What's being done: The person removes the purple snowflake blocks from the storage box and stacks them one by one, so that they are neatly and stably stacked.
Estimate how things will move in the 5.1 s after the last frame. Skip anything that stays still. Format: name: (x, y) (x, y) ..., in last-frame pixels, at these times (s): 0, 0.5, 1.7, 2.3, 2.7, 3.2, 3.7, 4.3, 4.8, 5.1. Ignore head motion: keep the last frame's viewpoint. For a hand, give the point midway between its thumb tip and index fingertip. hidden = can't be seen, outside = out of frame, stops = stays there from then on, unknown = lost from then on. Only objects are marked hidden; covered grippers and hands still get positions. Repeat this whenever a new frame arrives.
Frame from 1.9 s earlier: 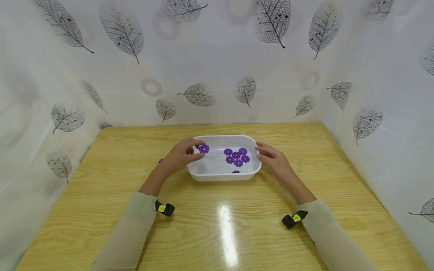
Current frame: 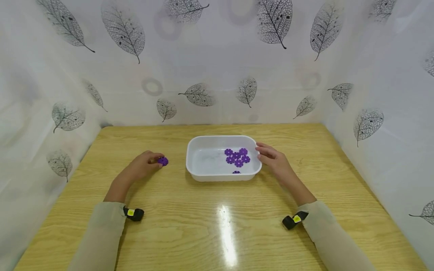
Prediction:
left hand: (162, 161) (162, 161) (161, 161) (163, 161) (163, 161) (163, 160) (165, 155) (194, 146) (214, 149) (225, 152)

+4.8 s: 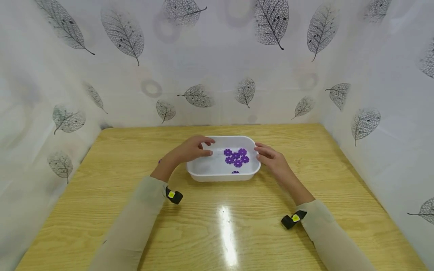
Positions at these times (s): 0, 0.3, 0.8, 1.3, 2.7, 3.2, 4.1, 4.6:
purple snowflake block: (229, 160) (229, 160) (229, 160) (229, 160) (230, 162) (229, 162) (230, 155) (219, 155)
left hand: (213, 149) (223, 153) (230, 159) (230, 162) (231, 163) (231, 164) (231, 157) (220, 158)

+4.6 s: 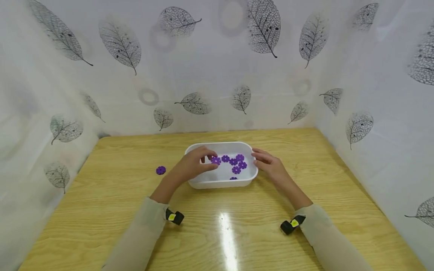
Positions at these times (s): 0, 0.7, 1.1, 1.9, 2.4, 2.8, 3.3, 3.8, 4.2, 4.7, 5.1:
purple snowflake block: (216, 160) (190, 161) (178, 163) (160, 167) stops
left hand: (217, 163) (192, 164) (178, 165) (159, 167) stops

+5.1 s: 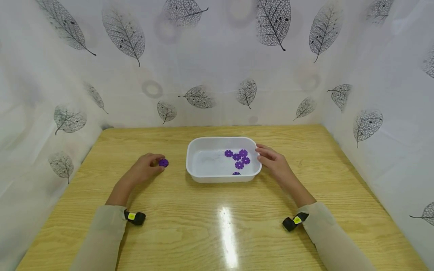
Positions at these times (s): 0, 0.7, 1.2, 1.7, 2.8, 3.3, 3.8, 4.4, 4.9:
left hand: (163, 163) (171, 152) (202, 146) (227, 155) (239, 166) (239, 169) (238, 168) stops

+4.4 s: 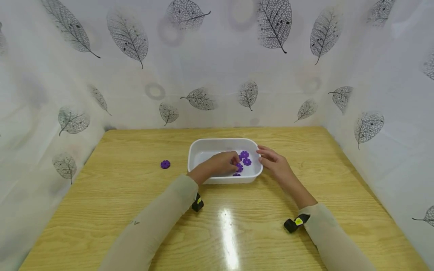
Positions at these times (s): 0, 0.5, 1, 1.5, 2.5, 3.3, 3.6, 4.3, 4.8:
purple snowflake block: (239, 168) (238, 166) (238, 167) (241, 164) (231, 153) (213, 158) (200, 154) (173, 155) (163, 159)
left hand: (239, 167) (240, 167) (240, 170) (241, 166) (232, 155) (213, 160) (200, 158) (173, 156) (162, 159)

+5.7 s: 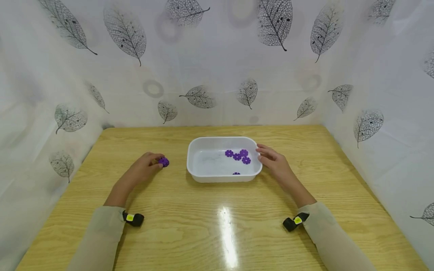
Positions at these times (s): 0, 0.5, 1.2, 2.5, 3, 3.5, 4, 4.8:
left hand: (162, 162) (161, 161) (162, 161) (162, 164) (162, 163) (163, 164) (162, 160) (187, 147)

